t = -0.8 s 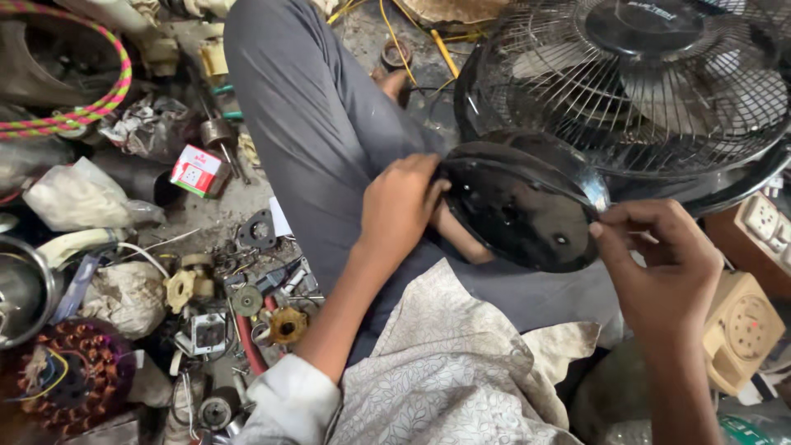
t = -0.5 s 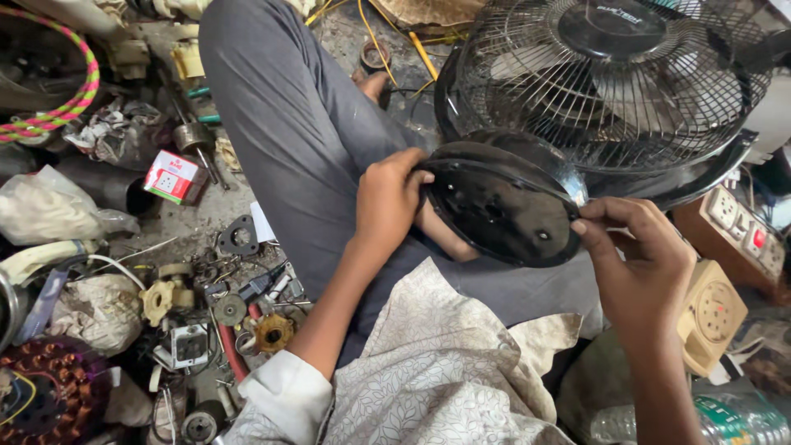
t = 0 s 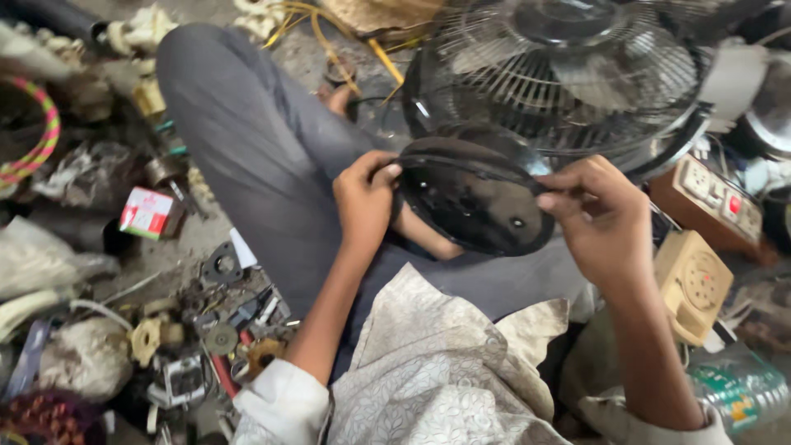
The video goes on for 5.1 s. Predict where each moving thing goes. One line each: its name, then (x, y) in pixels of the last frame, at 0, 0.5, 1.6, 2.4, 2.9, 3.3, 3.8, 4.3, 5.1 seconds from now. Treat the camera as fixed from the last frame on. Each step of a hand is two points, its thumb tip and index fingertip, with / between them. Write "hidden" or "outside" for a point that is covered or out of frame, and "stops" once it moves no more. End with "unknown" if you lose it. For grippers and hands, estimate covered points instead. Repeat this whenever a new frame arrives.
black oval fan base plate: (473, 200) (473, 201) (478, 186) (472, 195) (465, 190) (472, 178) (481, 174) (474, 178) (465, 217)
black table fan with wire grille: (554, 77) (554, 77) (565, 62) (563, 73) (562, 79) (571, 76) (582, 74) (569, 81) (555, 126)
left hand: (391, 168)/(395, 159) (402, 157)/(401, 138) (453, 143)/(463, 110) (446, 139)/(450, 129) (441, 133)/(465, 108) (443, 119)/(486, 97) (466, 112)/(500, 95) (457, 122)/(486, 110) (449, 176)/(481, 162)
right hand: (541, 199)/(545, 180) (531, 195)/(540, 185) (539, 169)/(546, 168) (517, 176)/(534, 171) (505, 177)/(521, 169) (524, 161)/(539, 159) (538, 156)/(549, 152) (527, 161)/(529, 147) (493, 222)/(501, 223)

